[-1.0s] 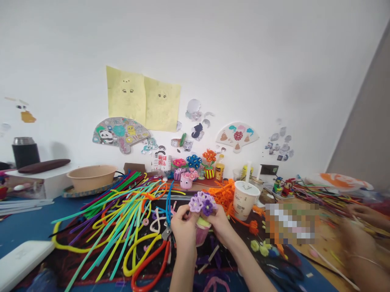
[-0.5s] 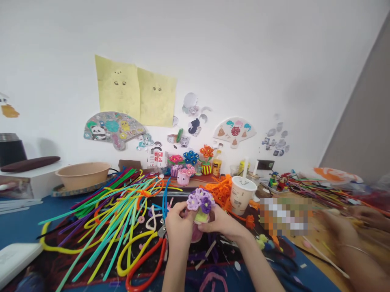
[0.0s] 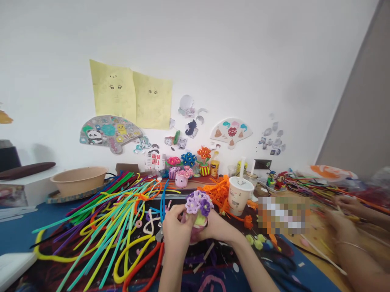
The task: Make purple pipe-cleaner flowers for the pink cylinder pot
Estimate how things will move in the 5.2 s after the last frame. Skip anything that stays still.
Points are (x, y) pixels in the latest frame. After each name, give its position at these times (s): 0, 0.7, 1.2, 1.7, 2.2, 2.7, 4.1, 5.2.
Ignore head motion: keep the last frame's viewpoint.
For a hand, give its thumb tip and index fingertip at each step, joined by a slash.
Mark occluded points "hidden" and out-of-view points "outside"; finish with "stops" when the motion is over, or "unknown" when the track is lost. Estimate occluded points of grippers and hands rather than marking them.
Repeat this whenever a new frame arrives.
left hand: (194, 212)/(193, 210) (185, 215)/(189, 209) (191, 213)/(189, 207) (198, 214)/(193, 211) (199, 213)/(194, 208) (201, 214)/(196, 209) (196, 211)/(195, 207) (180, 207)/(179, 201)
right hand: (192, 243)/(185, 215) (188, 235)/(185, 218) (195, 222)/(194, 198) (197, 210)/(198, 208) (197, 210)/(197, 210) (198, 213)/(199, 212) (195, 216)/(198, 211) (209, 217)/(208, 202)

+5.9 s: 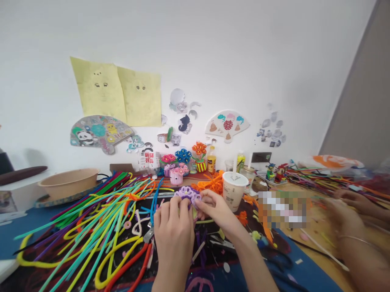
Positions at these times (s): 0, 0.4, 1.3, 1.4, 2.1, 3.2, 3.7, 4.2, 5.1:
pink cylinder pot with purple flowers: (190, 206) (189, 205) (184, 213) (184, 211) (184, 211) (179, 202) (179, 203) (181, 195) (180, 191)
left hand: (189, 208)/(188, 203) (189, 207)/(188, 204) (165, 212)/(169, 204) (167, 216)/(169, 204) (184, 223)/(181, 208) (174, 205)/(174, 204) (176, 204)/(178, 205) (174, 206)/(172, 198) (176, 211)/(166, 195)
right hand: (194, 201)/(199, 201) (193, 202)/(199, 200) (178, 235)/(182, 204) (177, 232)/(181, 203) (189, 229)/(179, 206) (172, 229)/(178, 201) (174, 231)/(177, 203) (177, 216)/(180, 194) (175, 205)/(182, 183)

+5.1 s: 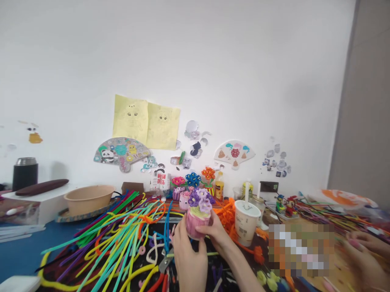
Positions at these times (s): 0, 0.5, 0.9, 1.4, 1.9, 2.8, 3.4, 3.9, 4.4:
pink cylinder pot with purple flowers: (199, 215) (197, 215) (205, 215) (203, 213) (208, 211) (195, 216) (196, 216) (195, 218) (195, 220)
left hand: (196, 236)/(185, 218) (201, 231)/(187, 213) (208, 226)/(193, 211) (200, 236)/(191, 215) (195, 241)/(189, 222) (191, 233)/(184, 220) (186, 238)/(185, 226) (180, 240)/(180, 227) (171, 243)/(175, 241)
right hand: (197, 229)/(199, 207) (195, 223)/(204, 208) (212, 221)/(200, 215) (194, 223)/(208, 204) (199, 219)/(213, 206) (195, 231)/(195, 213) (196, 231)/(197, 212) (195, 235)/(197, 213) (193, 238)/(195, 215)

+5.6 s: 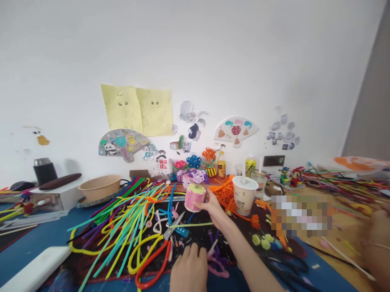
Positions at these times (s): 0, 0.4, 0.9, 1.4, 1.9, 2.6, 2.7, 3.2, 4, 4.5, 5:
pink cylinder pot with purple flowers: (195, 192) (195, 193) (194, 193) (192, 199) (201, 193) (204, 188) (201, 190) (205, 190) (203, 194) (201, 195) (193, 202)
short pink pipe cleaner: (175, 211) (176, 206) (178, 200) (173, 186) (136, 189) (118, 196) (132, 190) (149, 190) (163, 191) (185, 194) (177, 193)
right hand: (193, 204)/(197, 188) (193, 204)/(198, 188) (192, 205)/(197, 187) (191, 211)/(196, 192) (197, 203)/(205, 187) (199, 197)/(205, 182) (196, 200)/(203, 184) (201, 197)/(207, 184) (199, 202)/(204, 187) (196, 206)/(202, 188) (191, 215)/(195, 195)

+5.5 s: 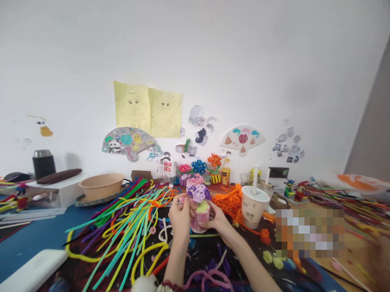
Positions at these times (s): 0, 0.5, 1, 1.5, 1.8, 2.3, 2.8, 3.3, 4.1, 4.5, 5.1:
pink cylinder pot with purple flowers: (200, 210) (199, 210) (199, 210) (199, 210) (200, 210) (206, 208) (208, 207) (204, 209) stops
short pink pipe cleaner: (186, 200) (186, 200) (186, 200) (186, 198) (187, 199) (190, 201) (200, 210) (194, 206) (186, 205) (184, 203) (181, 204)
left hand: (190, 197)/(188, 196) (192, 196)/(191, 200) (191, 196)/(190, 199) (190, 197)/(189, 197) (190, 198)/(188, 197) (187, 198)/(189, 199) (198, 201)/(199, 209) (186, 205)/(192, 204) (179, 209)/(183, 205) (180, 205)/(183, 204) (177, 207)/(181, 206)
right hand: (198, 226)/(201, 203) (199, 225)/(201, 202) (199, 225)/(201, 202) (199, 225)/(201, 202) (200, 224)/(201, 202) (202, 219)/(208, 200) (204, 218)/(210, 200) (201, 220)/(207, 203) (201, 224)/(204, 205) (201, 220)/(205, 201) (201, 223)/(204, 204)

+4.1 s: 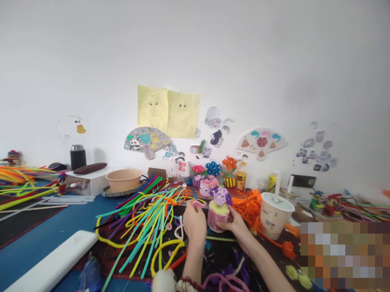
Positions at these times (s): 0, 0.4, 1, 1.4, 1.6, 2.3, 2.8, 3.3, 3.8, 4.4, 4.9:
pink cylinder pot with purple flowers: (218, 211) (218, 209) (219, 211) (217, 212) (219, 213) (218, 213) (218, 213) (218, 213) (226, 214) stops
short pink pipe cleaner: (200, 204) (199, 202) (196, 203) (186, 202) (188, 205) (193, 215) (193, 215) (193, 215) (193, 215) hidden hidden
long dark purple pipe cleaner: hidden hidden hidden hidden hidden (139, 201) (142, 189) (143, 173) (190, 148) (241, 204) (239, 199)
left hand: (195, 207)/(198, 204) (196, 203)/(199, 203) (193, 205)/(196, 205) (194, 208)/(185, 199) (194, 203)/(197, 198) (134, 215)/(128, 212) (130, 191)/(126, 198) (125, 169)/(115, 180) (157, 177)/(151, 182) (229, 218)/(221, 220) (236, 192)/(223, 178)
right hand: (217, 225)/(220, 206) (217, 221)/(220, 203) (217, 224)/(220, 206) (216, 225)/(219, 206) (217, 227)/(218, 208) (219, 228)/(219, 206) (218, 228)/(218, 207) (218, 230)/(229, 231) (233, 269)/(220, 268) (257, 196)/(248, 199) (248, 192)/(252, 194)

